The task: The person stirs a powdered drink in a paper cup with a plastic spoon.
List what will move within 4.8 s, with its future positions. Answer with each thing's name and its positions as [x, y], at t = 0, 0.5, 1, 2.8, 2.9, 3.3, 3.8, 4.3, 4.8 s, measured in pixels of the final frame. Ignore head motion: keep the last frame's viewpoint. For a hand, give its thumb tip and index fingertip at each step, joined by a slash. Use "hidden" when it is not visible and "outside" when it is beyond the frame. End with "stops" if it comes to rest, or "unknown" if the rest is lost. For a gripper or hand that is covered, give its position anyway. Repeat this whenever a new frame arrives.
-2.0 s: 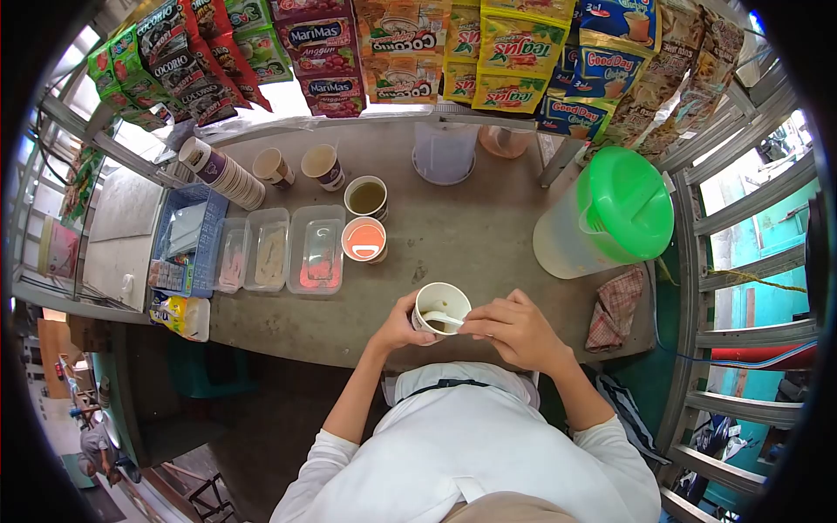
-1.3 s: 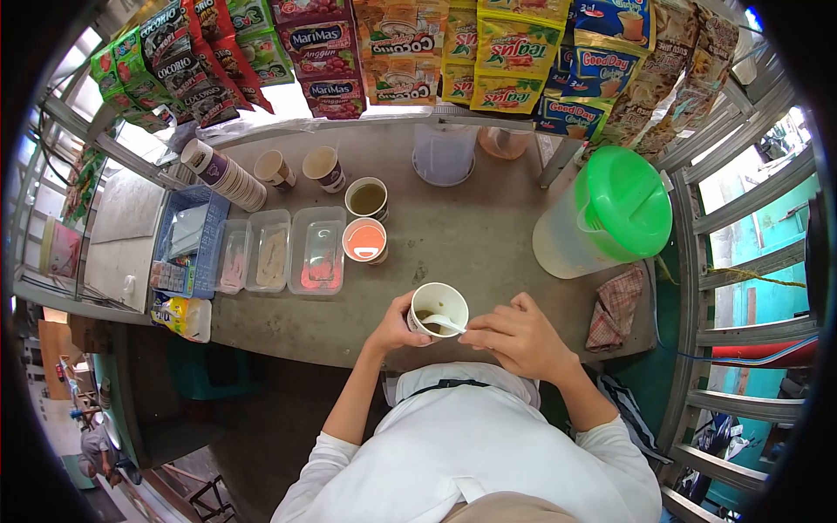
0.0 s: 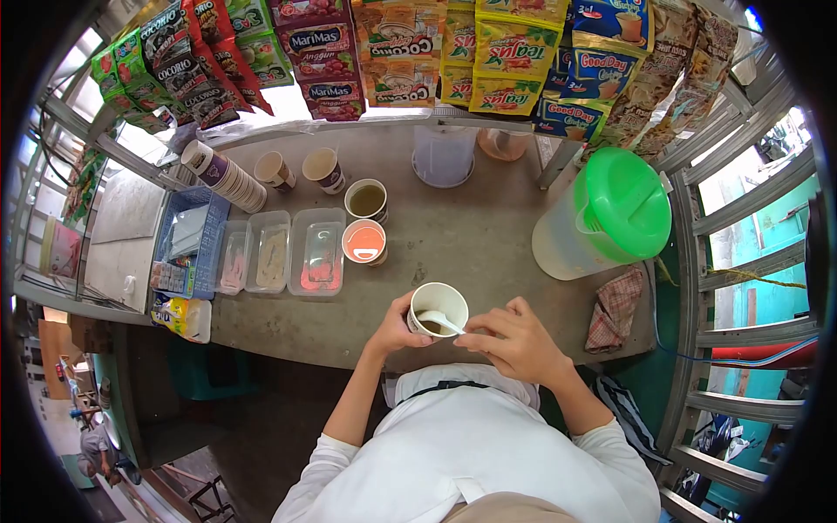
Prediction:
white plastic spoon: [445, 322] [445, 318] [447, 317] [446, 322] [447, 328] [449, 319] [450, 315] [457, 309] [461, 316]
right hand: [481, 345]/[460, 343] [483, 344]/[461, 341] [479, 347]/[463, 340] [479, 350]/[469, 343] [480, 352]/[470, 345] [482, 350]/[473, 341] [480, 341]/[473, 332] [474, 326]/[470, 320] [475, 324]/[473, 319]

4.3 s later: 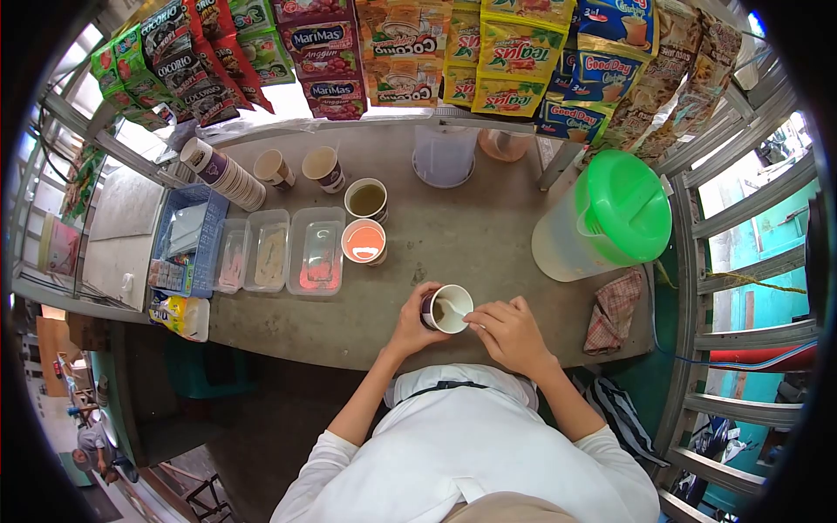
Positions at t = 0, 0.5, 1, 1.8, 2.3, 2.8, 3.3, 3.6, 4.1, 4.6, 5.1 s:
paper cup with purple print: [449, 310] [453, 311] [442, 316] [435, 314] stops
white plastic spoon: [456, 310] [460, 317] [451, 308] [441, 312] [430, 331] [436, 321] [435, 320] [437, 320] [439, 319] [437, 318] [435, 326]
left hand: [452, 334]/[439, 287] [457, 330]/[445, 288] [453, 322]/[428, 293] [449, 315]/[416, 294] [448, 325]/[412, 300] stops
right hand: [474, 327]/[470, 321] [475, 325]/[473, 321] [468, 331]/[464, 321] [451, 332]/[452, 325] [438, 359]/[439, 348] [445, 347]/[447, 339] [445, 347]/[448, 339] [446, 345]/[449, 337] [446, 337]/[448, 331] [448, 342]/[449, 335] [447, 343]/[450, 339]

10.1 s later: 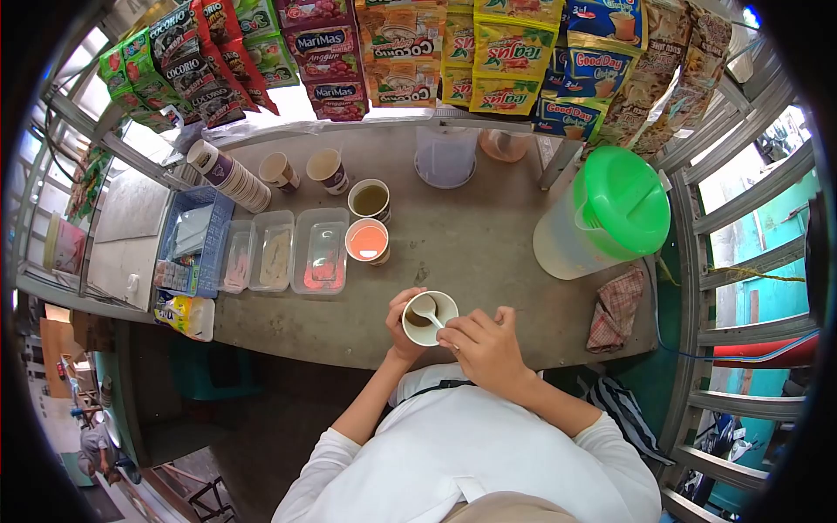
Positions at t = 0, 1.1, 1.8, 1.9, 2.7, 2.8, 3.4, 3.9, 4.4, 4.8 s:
paper cup with purple print: [430, 318] [434, 313] [435, 312] [438, 312] [447, 309] [446, 309] [448, 306] [460, 301] stops
white plastic spoon: [435, 320] [439, 315] [440, 311] [437, 317] [451, 314] [452, 308] [453, 305] [465, 302] stops
left hand: [449, 329]/[406, 305] [442, 309]/[415, 296] [434, 305]/[415, 298] [437, 306]/[419, 298] [443, 308]/[432, 291] [442, 308]/[432, 289] [446, 310]/[432, 288] [457, 306]/[446, 283] unknown
right hand: [444, 343]/[444, 337] [450, 340]/[449, 336] [445, 343]/[446, 338] [445, 342]/[448, 338] [464, 317]/[466, 324] [463, 316]/[465, 324] [463, 311]/[467, 319] [475, 304]/[479, 313] stops

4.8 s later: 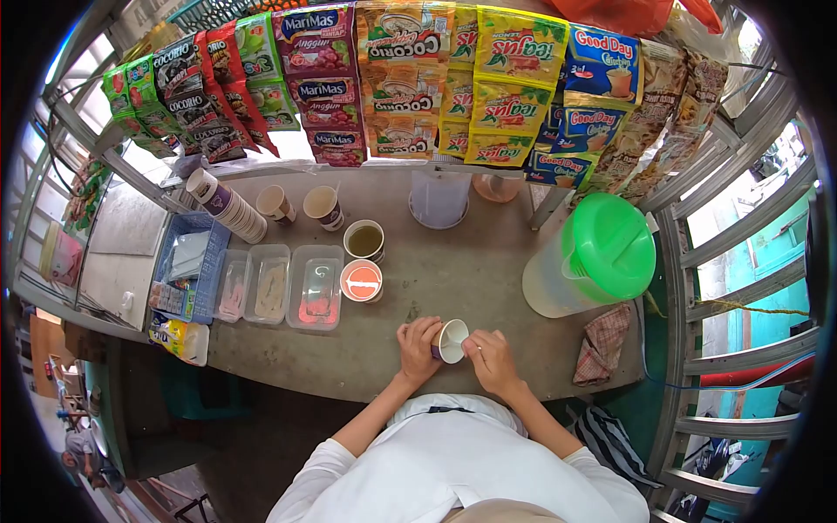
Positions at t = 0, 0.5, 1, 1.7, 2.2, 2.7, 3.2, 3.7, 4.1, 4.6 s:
left hand: [448, 344]/[438, 324] [448, 345]/[437, 325] [450, 348]/[437, 323] [455, 353]/[440, 327] [459, 356]/[442, 327] stops

